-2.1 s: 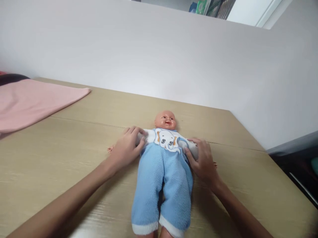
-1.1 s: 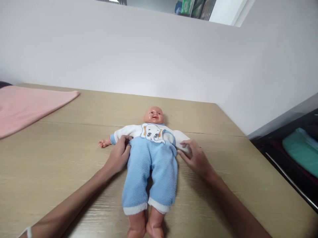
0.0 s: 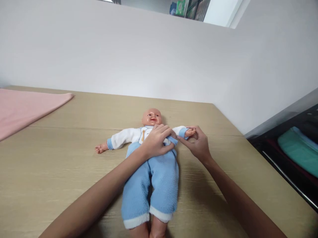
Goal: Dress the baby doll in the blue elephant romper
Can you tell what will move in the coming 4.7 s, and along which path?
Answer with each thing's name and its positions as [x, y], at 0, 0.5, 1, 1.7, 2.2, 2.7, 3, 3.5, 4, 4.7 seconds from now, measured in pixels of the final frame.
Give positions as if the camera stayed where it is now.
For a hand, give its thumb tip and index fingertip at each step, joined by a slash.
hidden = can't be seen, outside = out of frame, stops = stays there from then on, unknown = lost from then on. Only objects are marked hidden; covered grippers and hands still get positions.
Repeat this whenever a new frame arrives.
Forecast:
left hand: [172, 142]/[174, 139] [169, 142]/[171, 139] [171, 136]/[171, 135] [170, 133]/[168, 134] [166, 129]/[167, 128] [160, 127]/[163, 126] [158, 127]/[161, 126] [160, 132]/[160, 126] [130, 147]/[132, 147] [141, 223]/[131, 190]
right hand: [178, 137]/[185, 130] [173, 143]/[171, 141] [174, 147]/[172, 144] [178, 138]/[179, 140] [172, 132]/[173, 134] unknown

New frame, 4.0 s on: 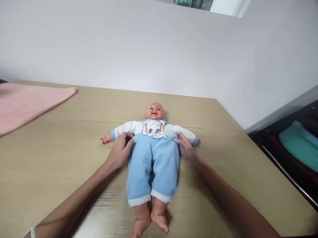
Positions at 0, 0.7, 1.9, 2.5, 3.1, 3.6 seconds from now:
blue elephant romper: [153, 155] [153, 155] [152, 158] [150, 154] [146, 156] [143, 157]
left hand: [132, 138]/[134, 138] [142, 203]/[132, 175] [160, 143]/[159, 131] [176, 138]/[180, 129] [170, 122]/[168, 114] [157, 112]/[154, 111]
right hand: [174, 138]/[175, 138] [158, 217]/[169, 182] [192, 147]/[198, 133] [190, 144]/[197, 130] [172, 149]/[169, 141] [162, 141]/[163, 134]

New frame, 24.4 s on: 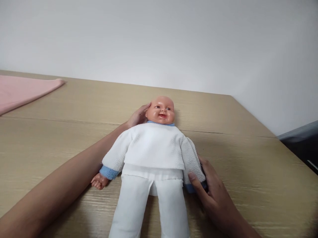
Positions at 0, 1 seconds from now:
right hand: [190, 171]/[189, 156] [191, 169]/[195, 146]

